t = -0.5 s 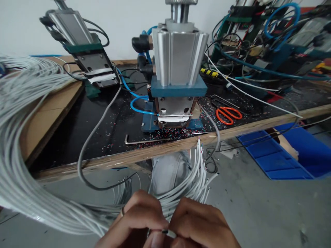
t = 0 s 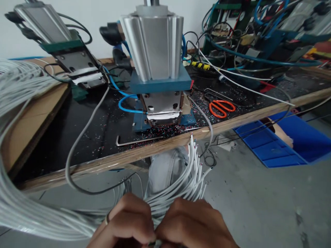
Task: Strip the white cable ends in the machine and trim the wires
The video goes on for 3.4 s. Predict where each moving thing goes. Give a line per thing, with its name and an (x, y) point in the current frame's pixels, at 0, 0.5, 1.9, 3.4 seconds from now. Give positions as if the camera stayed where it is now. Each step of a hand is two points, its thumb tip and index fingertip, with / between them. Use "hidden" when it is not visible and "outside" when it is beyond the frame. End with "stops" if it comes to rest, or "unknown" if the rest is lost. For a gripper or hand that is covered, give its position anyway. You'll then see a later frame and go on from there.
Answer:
single white cable: hidden (162, 227) (175, 242) (178, 236)

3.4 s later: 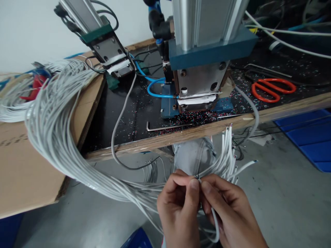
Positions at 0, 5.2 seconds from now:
single white cable: (215, 220) (220, 148)
right hand: (201, 181)/(201, 204) (236, 152)/(212, 144)

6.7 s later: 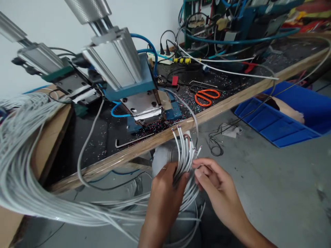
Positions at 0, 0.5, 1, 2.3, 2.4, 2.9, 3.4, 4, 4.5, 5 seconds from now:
bundle of white cables: (57, 210) (75, 203) (74, 197) (76, 198) (82, 198) (110, 204) (112, 208) (97, 209) stops
left hand: (182, 172)/(182, 173) (184, 171)/(181, 180) (188, 179)/(185, 184) (184, 177)/(182, 185) (184, 176)/(182, 184) (182, 177)/(183, 179) (193, 217)/(198, 222) (191, 225)/(197, 236) (188, 226)/(194, 233) (191, 227)/(197, 234)
right hand: (196, 169)/(192, 165) (207, 170)/(204, 167) (193, 168)/(192, 161) (188, 166)/(187, 167) (195, 166)/(195, 163) (215, 196)/(213, 197) (214, 226)/(220, 243) (206, 191)/(199, 210) (200, 196)/(195, 215) (200, 196)/(195, 215)

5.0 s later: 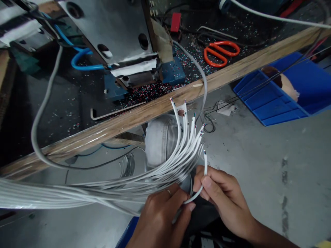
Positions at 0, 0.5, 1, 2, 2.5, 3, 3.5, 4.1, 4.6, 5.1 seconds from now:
bundle of white cables: (70, 195) (87, 194) (89, 194) (82, 190) (81, 191) (97, 191) (90, 196) (90, 194) (36, 201) (19, 203)
single white cable: (199, 192) (178, 174) (178, 140) hidden hidden hidden hidden hidden hidden hidden
left hand: (186, 201)/(192, 207) (169, 192)/(180, 198) (174, 169)/(167, 156) (184, 154)/(184, 164) (183, 154)/(182, 167) (183, 164)/(182, 157) (178, 168)/(177, 160) (178, 169)/(178, 161) (185, 184)/(185, 173) (190, 201)/(186, 188)
right hand: (202, 176)/(195, 194) (207, 157)/(203, 153) (198, 156)/(192, 155) (195, 158)/(195, 158) (197, 163)/(196, 160) (211, 168)/(208, 167) (191, 186)/(193, 188) (201, 191)/(199, 189) (200, 180)/(197, 175) unknown

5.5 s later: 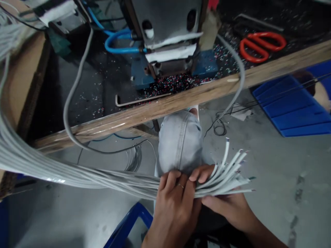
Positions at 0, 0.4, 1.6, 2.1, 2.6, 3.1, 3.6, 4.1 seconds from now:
bundle of white cables: (67, 174) hidden outside outside outside outside hidden hidden
left hand: (193, 187)/(196, 186) (219, 208)/(212, 201) (180, 162)/(173, 150) (180, 159)/(174, 147) (183, 164)/(175, 149) (188, 164)/(178, 146) unknown
right hand: (200, 197)/(202, 183) (194, 207)/(188, 187) (203, 129)/(183, 121) (188, 140)/(179, 119) (195, 137)/(182, 127) (186, 139)/(180, 127) (189, 137)/(185, 123) (174, 141)/(179, 140)

